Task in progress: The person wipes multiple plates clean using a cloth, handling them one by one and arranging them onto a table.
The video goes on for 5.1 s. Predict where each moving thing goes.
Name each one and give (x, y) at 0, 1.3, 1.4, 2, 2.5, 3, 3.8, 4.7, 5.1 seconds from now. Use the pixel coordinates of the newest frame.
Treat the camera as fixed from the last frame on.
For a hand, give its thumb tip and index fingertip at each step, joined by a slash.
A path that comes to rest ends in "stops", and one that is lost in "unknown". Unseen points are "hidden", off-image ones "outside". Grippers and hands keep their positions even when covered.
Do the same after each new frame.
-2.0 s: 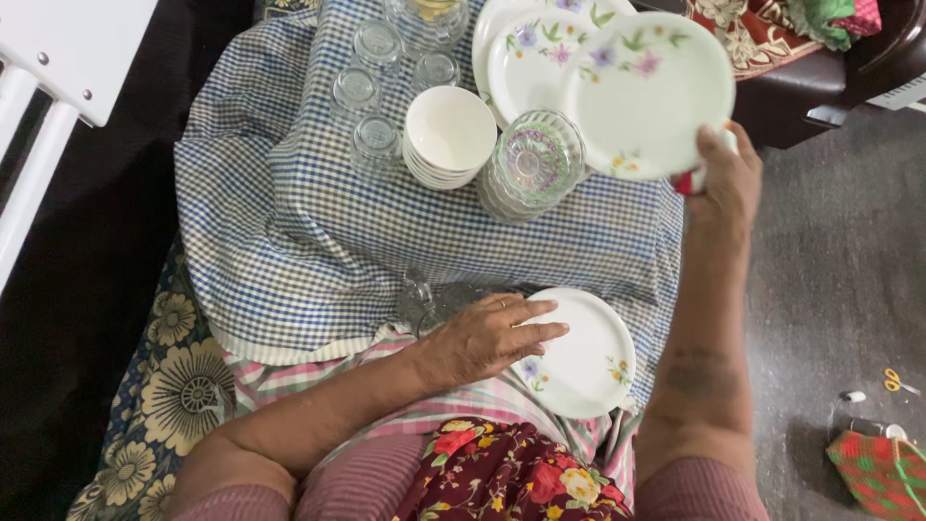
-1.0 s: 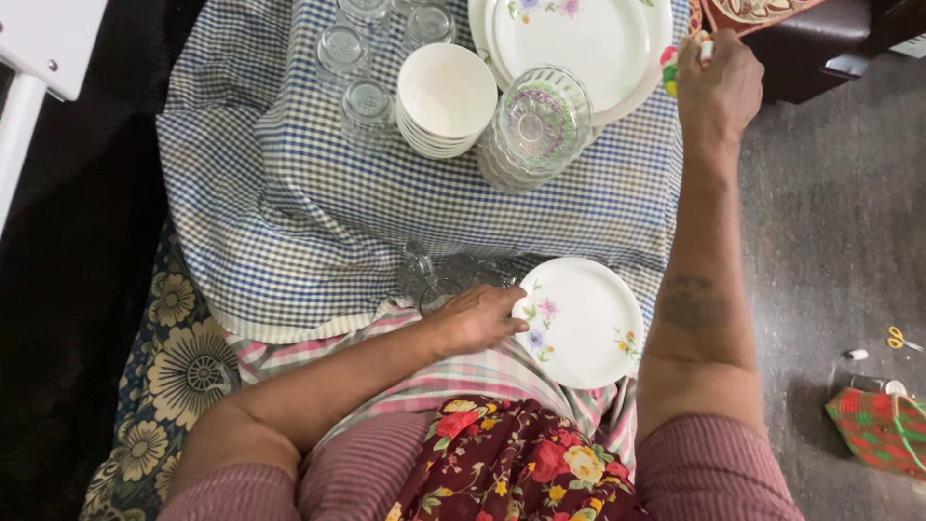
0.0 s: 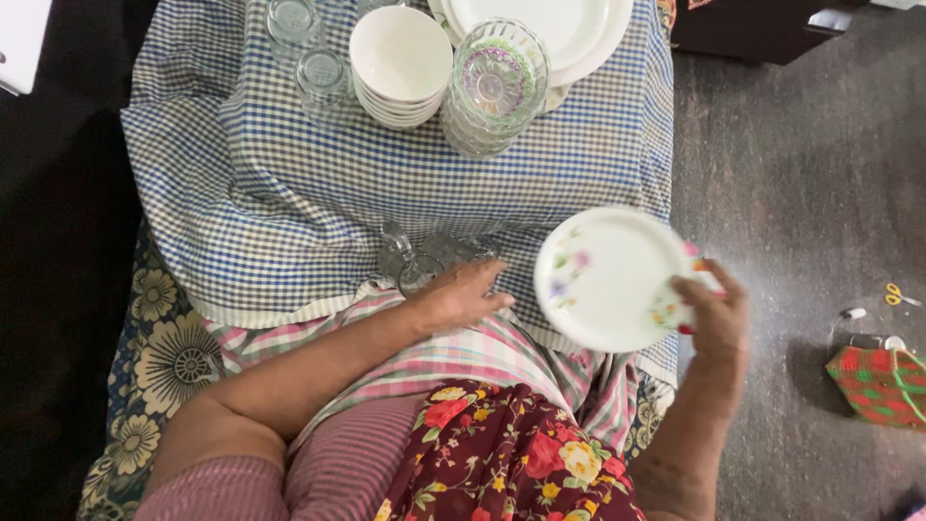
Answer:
small white floral plate: (613, 279) (524, 260) (522, 247) (553, 299) (529, 256) (518, 241) (529, 258) (621, 24) outside
colorful wiping cloth: (697, 278) (515, 197) (486, 230) (654, 252) (494, 247) (585, 238) (603, 238) (711, 99) (612, 58)
left hand: (513, 302)/(502, 266) (469, 222)/(508, 210) (462, 215)/(501, 205) (503, 270)/(537, 284) (469, 238)/(512, 238) (464, 227)/(494, 212) (497, 267)/(527, 246) (510, 302)/(534, 271) (503, 293)/(518, 265)
right hand: (673, 287)/(692, 265) (523, 243)/(519, 207) (488, 283)/(477, 248) (624, 257)/(618, 259) (489, 280)/(485, 260) (586, 264)/(585, 264) (588, 250)/(594, 244) (697, 86)/(705, 63) (601, 38)/(599, 39)

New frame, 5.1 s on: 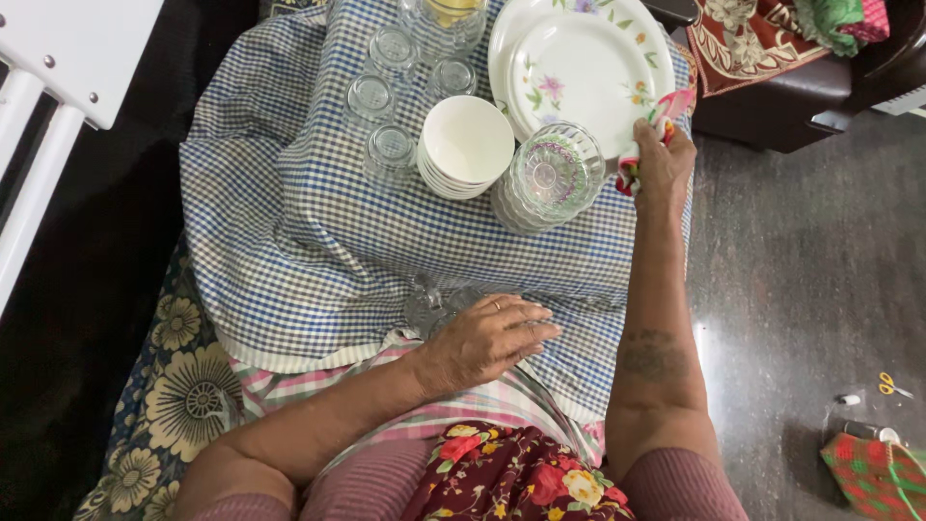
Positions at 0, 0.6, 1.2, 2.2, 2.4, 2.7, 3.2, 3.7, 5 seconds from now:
small white floral plate: (584, 87) (583, 87) (602, 162) stops
colorful wiping cloth: (650, 140) (632, 154) (674, 253) (509, 316) (507, 326) (500, 333) (483, 315) (558, 342) (489, 308)
clear drinking glass: hidden hidden (546, 350) (546, 350) (546, 350) (521, 344) (496, 331) (546, 351) (500, 394)
left hand: (541, 354)/(559, 329) (535, 344)/(546, 321) (502, 312)/(507, 291) (455, 305)/(465, 286) (451, 305)/(457, 283) (442, 299)/(442, 277) (442, 305)/(442, 281) (446, 311)/(445, 280) (480, 309)/(486, 278)
right hand: (642, 122)/(639, 122) (631, 131)/(625, 131) (702, 245)/(685, 237) (506, 353)/(521, 319) (519, 344)/(538, 316) (510, 357)/(498, 332) (492, 335)/(480, 307) (571, 354)/(557, 331) (505, 389)/(489, 326)

